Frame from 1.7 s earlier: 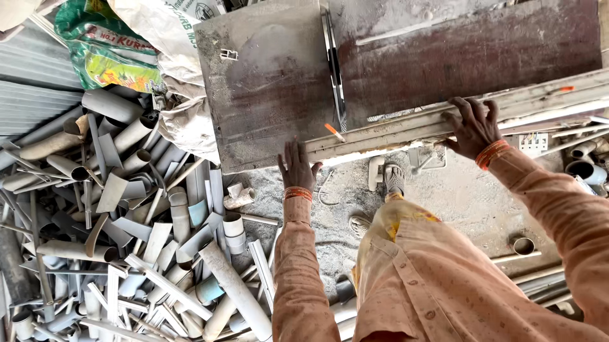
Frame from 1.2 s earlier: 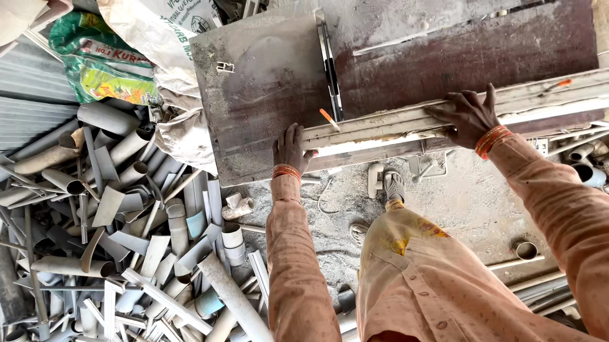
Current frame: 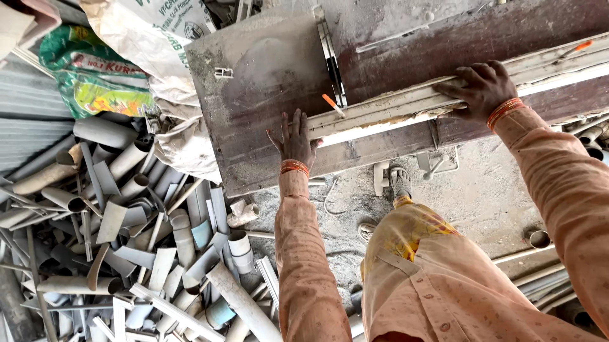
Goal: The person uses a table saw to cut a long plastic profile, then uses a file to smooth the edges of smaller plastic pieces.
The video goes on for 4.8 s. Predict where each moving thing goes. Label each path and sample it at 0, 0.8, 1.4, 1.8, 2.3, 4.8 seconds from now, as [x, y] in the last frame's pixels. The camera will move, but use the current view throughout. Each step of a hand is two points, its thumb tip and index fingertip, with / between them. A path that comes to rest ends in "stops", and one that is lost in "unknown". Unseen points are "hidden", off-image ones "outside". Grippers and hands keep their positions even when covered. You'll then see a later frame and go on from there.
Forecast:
right hand: [446, 116]/[433, 85] [454, 110]/[439, 77] [453, 110]/[441, 78] [453, 110]/[441, 78] [452, 110]/[446, 77] unknown

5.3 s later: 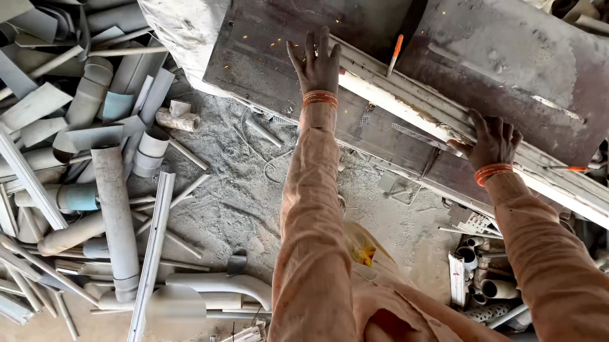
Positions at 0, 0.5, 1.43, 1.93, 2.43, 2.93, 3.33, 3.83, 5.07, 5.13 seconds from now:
long white plastic profile: [466, 135] [466, 129] [460, 132] [464, 133] [467, 133] [471, 134] [479, 134] [481, 137] stops
screw with orange plug: [395, 54] [394, 54] [398, 53] [398, 56] [399, 60] [399, 63] [397, 64] [397, 66] [397, 72] [395, 73]
left hand: [336, 54]/[336, 45] [337, 70]/[336, 49] [335, 62]/[336, 48] unknown

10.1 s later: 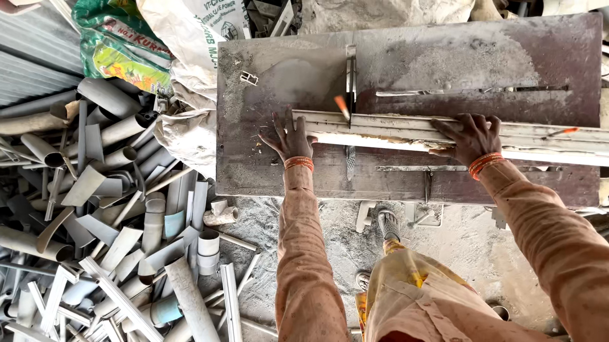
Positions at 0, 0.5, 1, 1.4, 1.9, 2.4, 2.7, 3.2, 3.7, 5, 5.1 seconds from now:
long white plastic profile: [447, 136] [448, 136] [448, 133] [445, 130] [449, 127] [451, 142] [450, 131] [457, 149] [441, 178] [422, 158] [420, 154]
screw with orange plug: [344, 108] [342, 108] [343, 106] [342, 105] [341, 103] [342, 108] [343, 109] [343, 147] [344, 203] [340, 180] [337, 178]
left hand: [317, 139]/[303, 121] [317, 139]/[303, 118] [316, 137]/[301, 117] [316, 137]/[301, 118] [315, 137]/[300, 117] [322, 137]/[302, 118] [322, 138]/[301, 118] [319, 157]/[300, 134] [315, 189]/[305, 165] [316, 164]/[310, 145] [314, 161]/[309, 142]
right hand: [434, 157]/[434, 122] [434, 157]/[434, 122] [434, 154]/[434, 120] [434, 154]/[433, 118] [433, 148]/[432, 115] [433, 156]/[435, 121] [436, 151]/[434, 114] [441, 159]/[447, 116] [448, 187]/[453, 161] [443, 160]/[456, 147] [444, 158]/[456, 147]

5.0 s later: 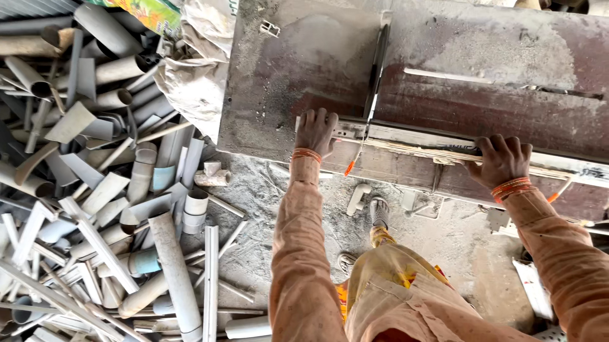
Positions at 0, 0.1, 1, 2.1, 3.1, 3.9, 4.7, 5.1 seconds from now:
long white plastic profile: [452, 152] [451, 148] [462, 147] [457, 133] [498, 141] [361, 211] stops
short white plastic profile piece: hidden hidden hidden hidden [323, 105] [274, 277] [251, 315] [250, 324]
screw with orange plug: [353, 161] [351, 160] [352, 150] [353, 145] [347, 127] [304, 302] [258, 341] [260, 311]
left hand: [330, 141]/[329, 119] [330, 137]/[329, 116] [329, 129]/[333, 105] [327, 125]/[328, 101] [322, 120]/[303, 105] [278, 276]/[256, 279] [257, 314]/[241, 322] [260, 330]/[240, 331]
right hand: [464, 158]/[482, 147] [466, 156]/[482, 146] [465, 156]/[479, 141] [471, 143]/[483, 131] [464, 145]/[476, 125] [324, 303]/[314, 290] outside [272, 318]/[264, 306]

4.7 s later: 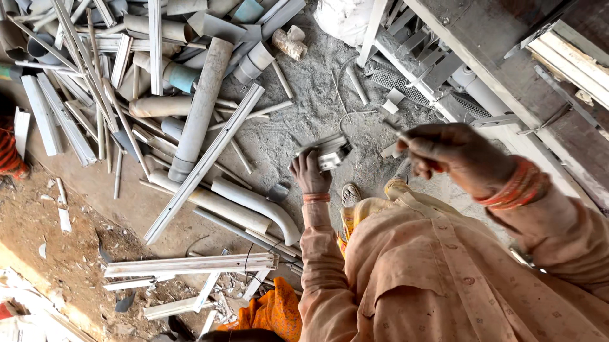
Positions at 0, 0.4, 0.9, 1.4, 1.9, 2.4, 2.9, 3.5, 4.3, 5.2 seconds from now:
short white plastic profile piece: [325, 153] [328, 155] [328, 160] [339, 171] [356, 174] [364, 174] [325, 176] [318, 170] [339, 184] [330, 191]
screw with orange plug: [396, 131] [384, 126] hidden hidden hidden hidden hidden hidden hidden hidden
dark grey metal strip: hidden hidden hidden hidden hidden [391, 158] [447, 137] hidden hidden hidden
left hand: [327, 158]/[317, 151] [328, 168]/[319, 153] [332, 163]/[333, 156] [344, 166]/[342, 163] [357, 189]/[355, 165] [364, 190]/[359, 165] [333, 179]/[317, 178] [307, 184]/[309, 166] [312, 192]/[331, 170] [305, 205]/[321, 182]
right hand: [412, 148]/[397, 154] [391, 138]/[391, 123] [366, 158]/[362, 158] [377, 159]/[384, 165] [390, 160]/[402, 170] [392, 161]/[394, 161] [502, 126]/[508, 133] [415, 147]/[418, 131] [354, 194]/[354, 182] [399, 144]/[399, 144]

